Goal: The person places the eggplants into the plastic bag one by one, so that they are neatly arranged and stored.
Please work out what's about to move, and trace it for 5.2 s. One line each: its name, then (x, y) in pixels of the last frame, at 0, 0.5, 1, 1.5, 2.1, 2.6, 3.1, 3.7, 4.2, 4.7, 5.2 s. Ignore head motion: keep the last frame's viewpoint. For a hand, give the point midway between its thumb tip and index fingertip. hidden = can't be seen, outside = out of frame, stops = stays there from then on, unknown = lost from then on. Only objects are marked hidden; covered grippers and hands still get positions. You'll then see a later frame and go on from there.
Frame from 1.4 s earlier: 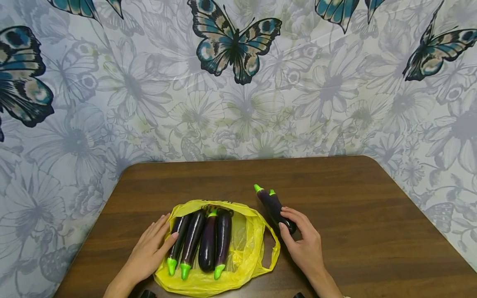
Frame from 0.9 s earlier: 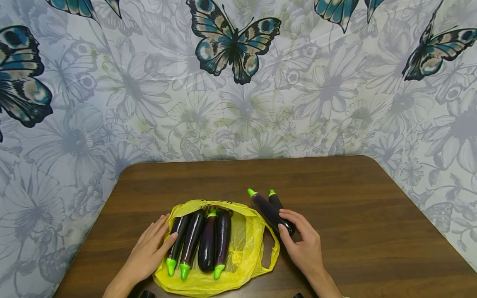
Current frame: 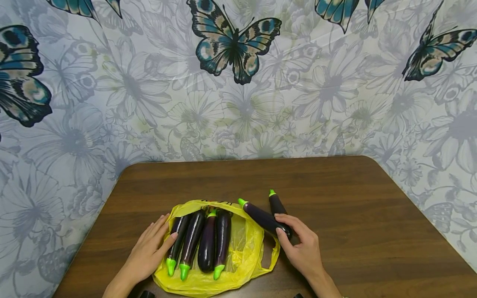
dark purple eggplant with green stem: (265, 219) (263, 223) (264, 222) (263, 223) (262, 224) (259, 226) (254, 230) (247, 235) (241, 239) (238, 241) (235, 241)
right hand: (277, 226) (274, 228) (274, 228) (273, 230) (271, 231) (267, 236) (261, 241) (253, 246) (248, 250) (243, 254) (241, 253)

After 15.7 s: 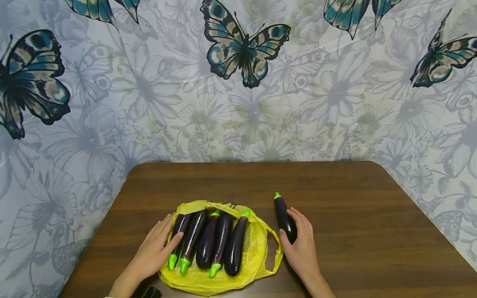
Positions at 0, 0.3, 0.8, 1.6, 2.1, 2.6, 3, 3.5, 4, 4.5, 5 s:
dark purple eggplant with green stem: (285, 219) (285, 219) (284, 219) (284, 219) (283, 219) (280, 220) (279, 220) (276, 220) (271, 223) (267, 226) (262, 231)
right hand: (284, 222) (285, 223) (285, 224) (285, 223) (283, 223) (281, 223) (280, 223) (277, 225) (273, 229) (269, 233) (263, 239)

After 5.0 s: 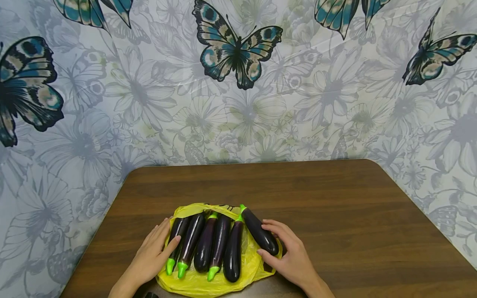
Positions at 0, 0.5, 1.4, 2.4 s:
dark purple eggplant with green stem: (259, 232) (253, 238) (248, 245) (246, 253)
right hand: (260, 240) (254, 246) (252, 253) (250, 252)

